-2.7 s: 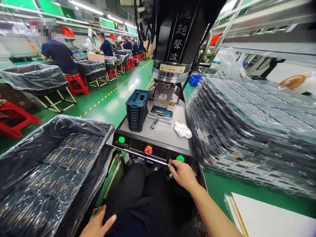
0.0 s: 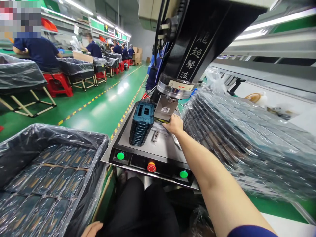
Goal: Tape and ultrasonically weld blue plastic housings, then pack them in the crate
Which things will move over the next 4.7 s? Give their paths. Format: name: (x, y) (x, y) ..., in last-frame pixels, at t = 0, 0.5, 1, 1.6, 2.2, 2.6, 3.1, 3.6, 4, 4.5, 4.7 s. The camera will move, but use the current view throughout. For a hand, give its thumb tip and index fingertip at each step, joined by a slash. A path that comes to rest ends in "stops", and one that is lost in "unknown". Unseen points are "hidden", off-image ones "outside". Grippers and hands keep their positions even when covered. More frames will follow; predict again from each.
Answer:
blue plastic housing with yellow tape: (162, 121) (164, 182) (158, 215) (158, 204) (157, 209) (156, 210) (160, 217) (157, 212) (157, 215) (155, 215) (155, 211)
right hand: (164, 124)/(168, 116) (172, 190)/(169, 180) (163, 203)/(160, 201) (164, 194)/(157, 193) (163, 196)/(157, 196) (163, 196)/(156, 196) (161, 197)/(160, 201) (160, 203)/(158, 200) (164, 192)/(161, 195) (162, 196)/(159, 191) (157, 210)/(158, 186)

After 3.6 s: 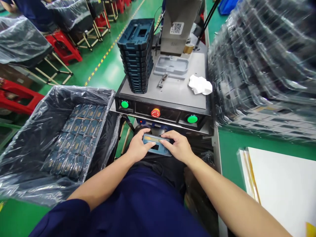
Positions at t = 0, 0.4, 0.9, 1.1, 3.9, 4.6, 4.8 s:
left hand: (154, 143)/(150, 131) (154, 144)/(150, 132) (153, 144)/(148, 133) (153, 143)/(148, 135) (145, 133)/(142, 126) unknown
right hand: (162, 139)/(161, 138) (168, 133)/(165, 136) (165, 135)/(164, 133) (159, 144)/(163, 129) outside (307, 150)/(291, 143) outside

